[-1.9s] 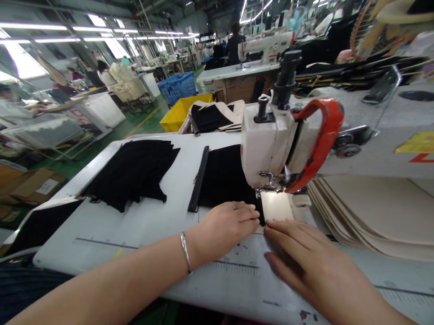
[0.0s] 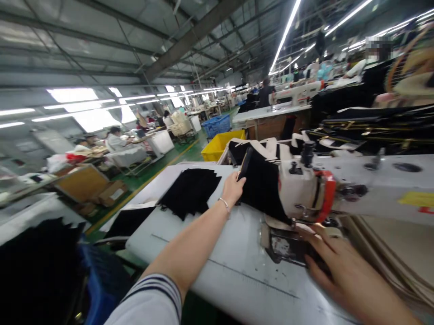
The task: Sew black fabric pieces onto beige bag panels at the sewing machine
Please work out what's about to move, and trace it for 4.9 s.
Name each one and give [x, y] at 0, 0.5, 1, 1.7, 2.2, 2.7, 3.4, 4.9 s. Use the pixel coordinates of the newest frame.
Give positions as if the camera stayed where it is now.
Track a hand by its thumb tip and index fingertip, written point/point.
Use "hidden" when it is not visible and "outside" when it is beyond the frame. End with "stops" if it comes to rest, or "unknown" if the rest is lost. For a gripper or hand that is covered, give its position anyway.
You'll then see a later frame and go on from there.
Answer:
black zippered fabric piece: [261, 185] [119, 195] [130, 222] stops
beige bag panel: [275, 219] [130, 176] [130, 209] stops
beige bag panel: [403, 248] [403, 248] [403, 248] outside outside [315, 324] [311, 307] [314, 314]
black zippered fabric piece: [190, 190] [190, 190] [190, 190] [190, 190] [190, 190] [190, 190] [190, 190] [196, 211]
left hand: [248, 179]/[245, 180] [134, 195]/[127, 194] [186, 205]/[188, 197] [257, 259]/[268, 257] [303, 291]/[319, 270] [291, 254]/[304, 246] [282, 241]/[292, 233] [224, 217]/[223, 211]

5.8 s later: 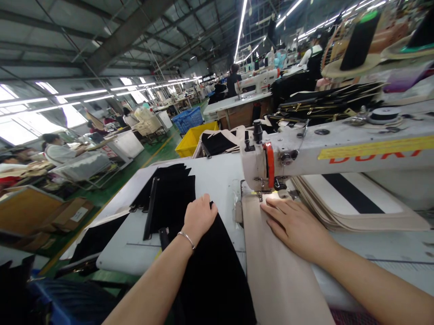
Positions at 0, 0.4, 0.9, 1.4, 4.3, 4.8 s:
beige bag panel: [279, 266] [287, 269] [290, 266] [294, 270] [282, 226] [278, 211]
black zippered fabric piece: [210, 275] [231, 267] [240, 266] [247, 267] [238, 222] [236, 203]
left hand: [214, 203]/[211, 206] [252, 205]/[254, 204] [254, 202]/[258, 204] [256, 204]/[260, 204] [269, 281]/[277, 277] [263, 246]/[271, 245]
right hand: [272, 222]/[263, 208] [272, 222]/[263, 207] [270, 223]/[264, 206] [269, 226]/[264, 207] [300, 284]/[281, 271] [290, 259]/[274, 241]

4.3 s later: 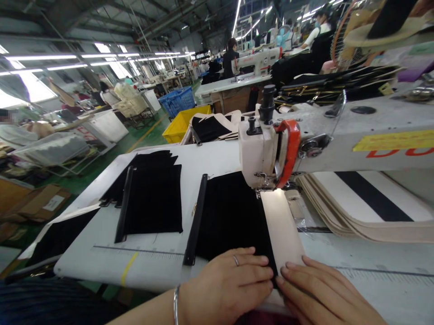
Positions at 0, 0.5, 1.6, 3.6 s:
beige bag panel: [279, 226] [276, 209] [272, 195] [38, 223]
black zippered fabric piece: [229, 219] [228, 198] [225, 167] [48, 241]
left hand: [265, 298]/[275, 291] [259, 253]/[268, 251] [251, 199]/[257, 200] [147, 211]/[146, 194]
right hand: [301, 301]/[279, 283] [289, 270]/[272, 247] [269, 217]/[262, 202] [341, 233]/[354, 197]

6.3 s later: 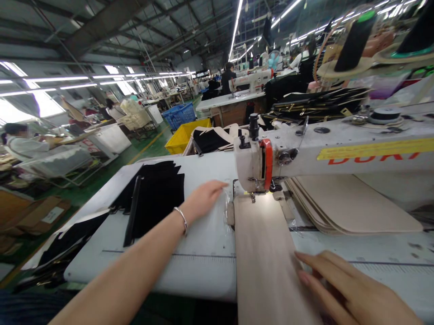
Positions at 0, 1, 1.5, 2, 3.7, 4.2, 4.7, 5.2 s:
black zippered fabric piece: [156, 206] [123, 225] [236, 270] [235, 265] [230, 258] [231, 248] [230, 230] [231, 207]
beige bag panel: hidden [270, 268] [290, 273] [286, 268] [282, 266] [282, 257] [277, 232] [272, 216]
left hand: [219, 193]/[227, 187] [150, 166]/[159, 169] [249, 207]/[249, 206] [248, 202]/[250, 205] outside [264, 284]/[273, 253] [263, 296]/[273, 281] [257, 260]/[267, 253]

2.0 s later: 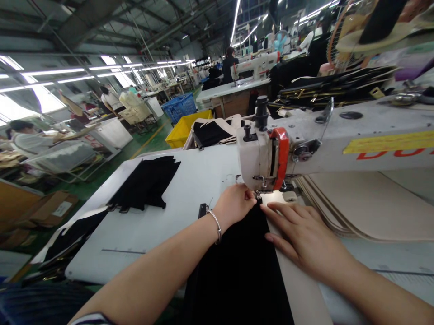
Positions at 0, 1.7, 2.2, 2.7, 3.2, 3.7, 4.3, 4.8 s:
black zippered fabric piece: [237, 269] [232, 258] [233, 250] [231, 229] [232, 205] [228, 186] [223, 172] [223, 172]
beige bag panel: [295, 275] [288, 268] [290, 261] [284, 234] [280, 217] [274, 204] [269, 198] [269, 197]
left hand: [252, 200]/[253, 202] outside [270, 293]/[280, 258] [269, 308]/[280, 290] [262, 266]/[273, 257] [256, 227]/[263, 224] [249, 204]/[258, 202] [248, 202]/[258, 202]
right hand: [269, 237]/[264, 210] outside unknown

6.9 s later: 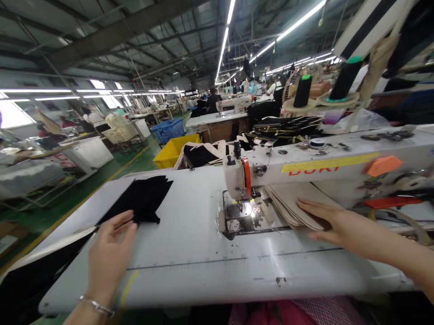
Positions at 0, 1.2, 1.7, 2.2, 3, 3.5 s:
beige bag panel: [305, 200] [263, 282] [257, 262] [253, 255] [263, 272] [268, 270]
black zippered fabric piece: [139, 200] [139, 200] [139, 200] [137, 201] [207, 274] [219, 279]
left hand: [147, 225]/[144, 214] [247, 253]/[247, 240] [247, 230]/[251, 215] [156, 203]/[154, 203] [210, 219]/[208, 220] [223, 213]/[226, 215]
right hand: [309, 232]/[299, 201] [289, 299]/[283, 264] [276, 263]/[271, 239] [256, 244]/[250, 230] [249, 235]/[242, 221] [250, 232]/[243, 220]

